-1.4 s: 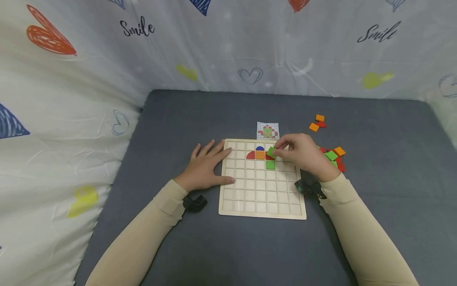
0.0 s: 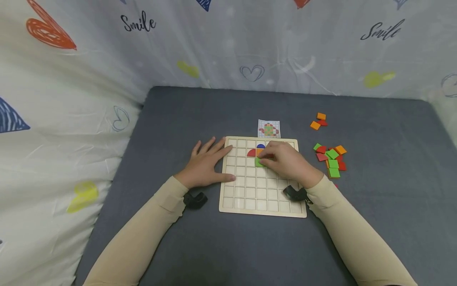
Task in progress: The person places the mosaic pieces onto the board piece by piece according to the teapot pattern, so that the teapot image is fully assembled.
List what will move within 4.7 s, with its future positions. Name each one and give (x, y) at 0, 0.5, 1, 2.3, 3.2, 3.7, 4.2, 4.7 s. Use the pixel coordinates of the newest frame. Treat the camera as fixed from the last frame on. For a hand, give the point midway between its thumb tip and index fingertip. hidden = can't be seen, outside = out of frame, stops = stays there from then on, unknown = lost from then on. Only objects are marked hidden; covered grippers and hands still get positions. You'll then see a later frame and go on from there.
green square tile: (317, 147) (317, 147) (317, 147) (316, 147) (299, 138) (267, 144) (247, 159) (250, 162)
right hand: (257, 161) (257, 163) (260, 157) (315, 145) (297, 138) (266, 145) (244, 158) (247, 161)

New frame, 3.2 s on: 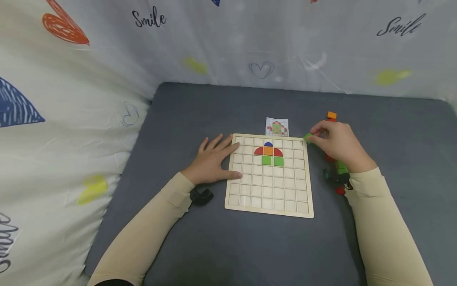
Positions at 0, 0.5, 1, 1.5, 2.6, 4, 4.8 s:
green square tile: (308, 137) (275, 142) (254, 157) (257, 160) stops
right hand: (306, 137) (274, 144) (252, 156) (254, 159) (259, 161) (333, 154) (342, 155)

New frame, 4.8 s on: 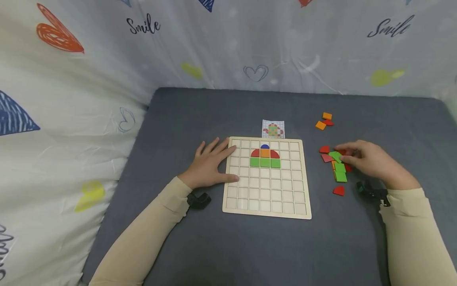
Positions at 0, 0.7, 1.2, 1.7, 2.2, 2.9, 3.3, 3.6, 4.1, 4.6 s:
green square tile: (338, 157) (332, 157) (331, 160) (309, 159) (279, 165) (264, 171) stops
right hand: (337, 155) (332, 159) (329, 161) (308, 160) (277, 165) (263, 172) (262, 173) (262, 173) (266, 171) (295, 150)

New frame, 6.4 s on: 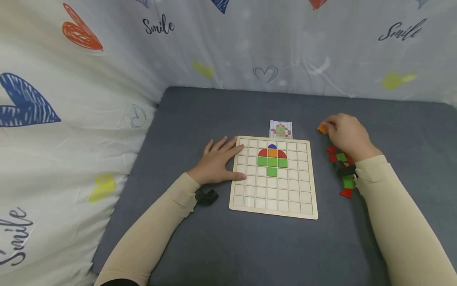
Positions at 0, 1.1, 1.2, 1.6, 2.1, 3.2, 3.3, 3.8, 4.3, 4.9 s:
orange square tile: (325, 125) (282, 172) stops
orange square tile: (321, 130) (321, 130) (321, 130) (321, 130) (321, 130) (318, 132) (317, 132) (315, 135) (300, 144) (273, 160)
right hand: (322, 125) (280, 171) (281, 172) (280, 173) (286, 167) (316, 132) (315, 134) (314, 135) (298, 143) (271, 160)

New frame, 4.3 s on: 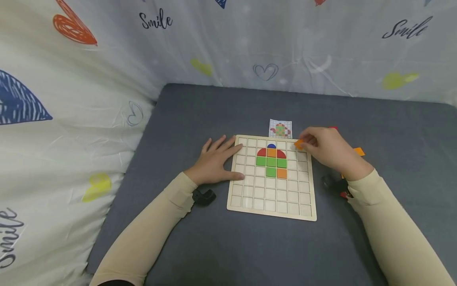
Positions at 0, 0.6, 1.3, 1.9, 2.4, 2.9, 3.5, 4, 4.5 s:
orange square tile: (299, 145) (272, 160) (260, 171) stops
right hand: (298, 144) (270, 160) (257, 171) (256, 171) (260, 170) (291, 147) (324, 147) (337, 155) (341, 161)

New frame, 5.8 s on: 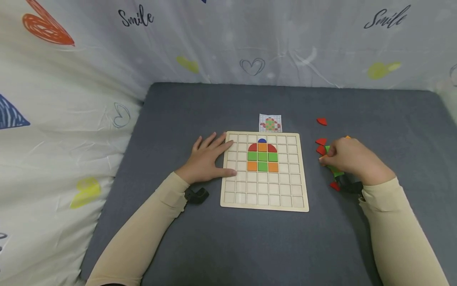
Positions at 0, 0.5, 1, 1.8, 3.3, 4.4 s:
orange square tile: (323, 160) (311, 156) (281, 163) (263, 178) stops
right hand: (328, 163) (309, 158) (279, 168) (260, 179) (301, 162) (327, 154)

